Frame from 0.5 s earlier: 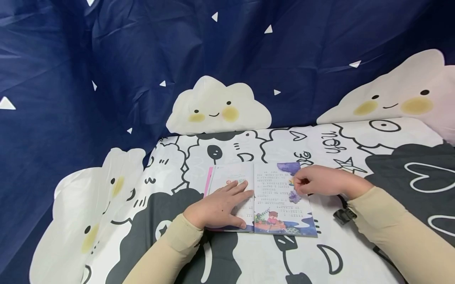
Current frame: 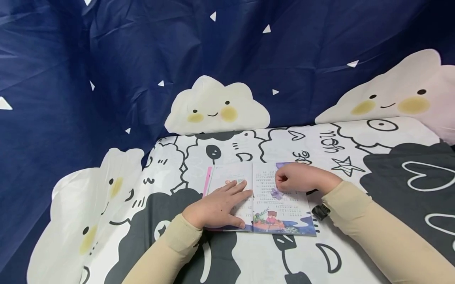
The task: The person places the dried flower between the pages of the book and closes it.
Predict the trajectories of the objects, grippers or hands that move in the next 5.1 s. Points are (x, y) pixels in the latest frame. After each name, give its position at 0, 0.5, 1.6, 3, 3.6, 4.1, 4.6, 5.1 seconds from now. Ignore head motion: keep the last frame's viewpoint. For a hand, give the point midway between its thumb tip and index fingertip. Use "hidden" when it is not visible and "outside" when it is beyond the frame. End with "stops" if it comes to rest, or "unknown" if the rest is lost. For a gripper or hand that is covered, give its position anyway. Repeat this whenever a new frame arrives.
right hand: (287, 187) (284, 189) (295, 169) (270, 170) (259, 190) (258, 198) (267, 194) (291, 185)

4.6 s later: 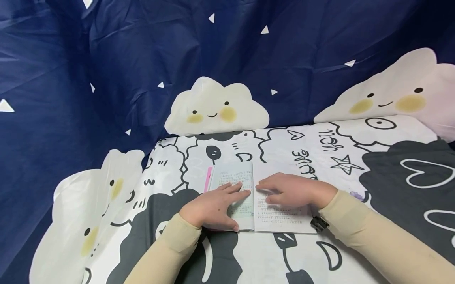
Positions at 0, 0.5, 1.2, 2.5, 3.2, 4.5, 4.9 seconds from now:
purple dried flower: (355, 196) (355, 196) (355, 196) (354, 198) (327, 186) (274, 190) (274, 189)
right hand: (267, 193) (291, 184) (335, 184) (359, 193) (335, 180) (282, 185) (281, 182)

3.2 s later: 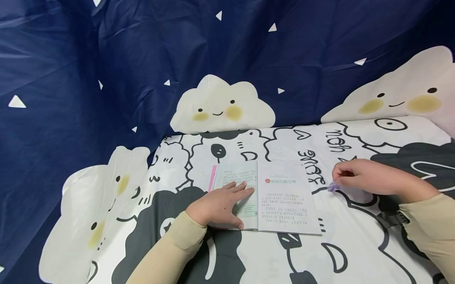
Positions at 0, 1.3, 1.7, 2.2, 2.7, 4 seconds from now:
purple dried flower: (333, 187) (279, 190) (279, 189) (279, 190) (279, 190) hidden
illustrated book with pink cover: (260, 196) (260, 196) (260, 196) (260, 196) (260, 196) (284, 193)
right hand: (342, 181) (287, 185) (286, 182) (292, 180) (302, 181) (304, 181)

